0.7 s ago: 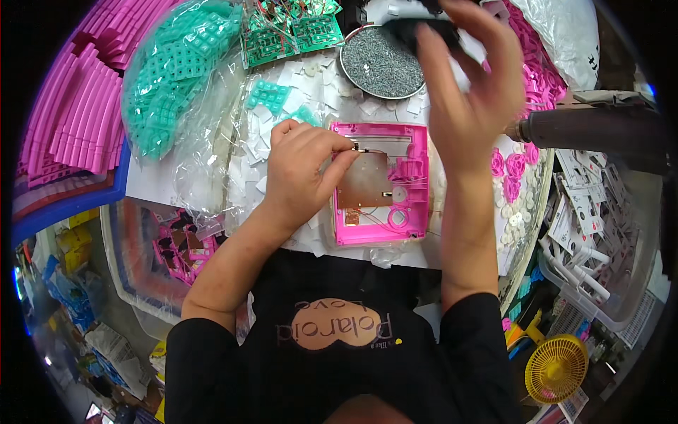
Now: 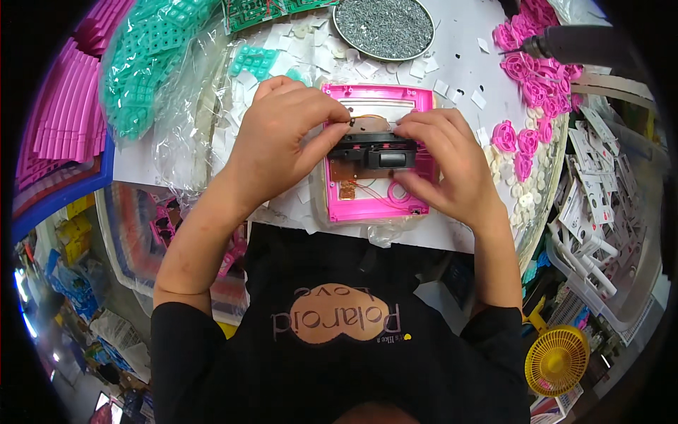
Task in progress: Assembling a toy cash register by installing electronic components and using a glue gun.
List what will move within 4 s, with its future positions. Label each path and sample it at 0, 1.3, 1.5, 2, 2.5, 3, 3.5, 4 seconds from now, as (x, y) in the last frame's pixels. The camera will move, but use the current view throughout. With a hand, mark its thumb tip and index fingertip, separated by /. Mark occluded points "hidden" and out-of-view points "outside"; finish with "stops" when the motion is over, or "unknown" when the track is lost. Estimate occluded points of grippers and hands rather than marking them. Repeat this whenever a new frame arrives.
black plastic toy module: (373, 152) (373, 153) (364, 146) (360, 151) (358, 155) (370, 144) (370, 144) (378, 140)
dark electric screwdriver: (588, 46) (588, 46) (588, 46) (588, 46) (588, 46) (588, 46) (558, 64) (559, 219)
left hand: (336, 125)/(337, 117) (345, 147)/(349, 135) (341, 165)/(347, 146) (345, 151)/(344, 137) (356, 130)/(343, 125) (366, 28)/(360, 28) (397, 78)/(384, 77) (368, 166)/(372, 161)
right hand: (407, 171)/(403, 127) (388, 168)/(375, 138) (388, 166)/(375, 138) (389, 164)/(374, 134) (386, 168)/(375, 138) (494, 151)/(532, 122) (589, 47)/(548, 3) (539, 307)/(556, 227)

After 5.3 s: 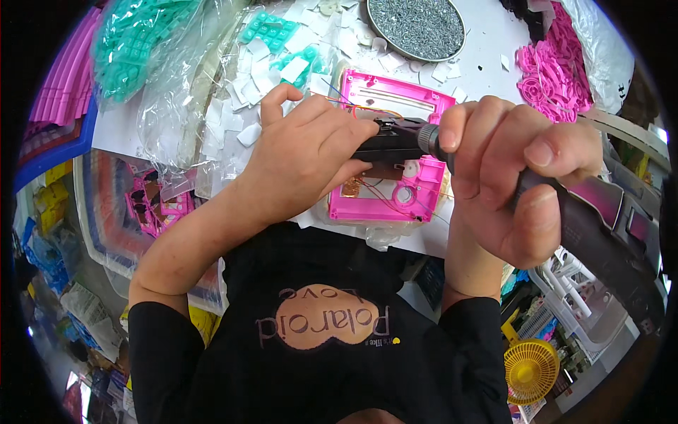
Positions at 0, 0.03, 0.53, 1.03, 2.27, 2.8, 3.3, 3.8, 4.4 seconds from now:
black plastic toy module: (383, 142) (384, 142) (383, 142) (384, 143) (398, 97) (400, 98) (400, 98) (400, 98) (415, 101)
dark electric screwdriver: (551, 207) (551, 207) (543, 201) (553, 166) (617, 162) (588, 126) (604, 68) (601, 168) (594, 119)
left hand: (356, 165)/(376, 130) (356, 165)/(375, 130) (358, 164)/(371, 127) (361, 158)/(372, 127) (367, 148)/(377, 95) (392, 72)/(387, 57) (424, 24)/(406, 21) (425, 124)/(423, 113) (407, 118)/(409, 93)
right hand: (540, 227)/(543, 151) (536, 225)/(539, 148) (486, 200)/(492, 135) (456, 246)/(459, 42) (419, 122)/(428, 90) (482, 98)/(481, 66) (577, 39)/outside (608, 179)/(624, 120) (545, 82)/(546, 51)

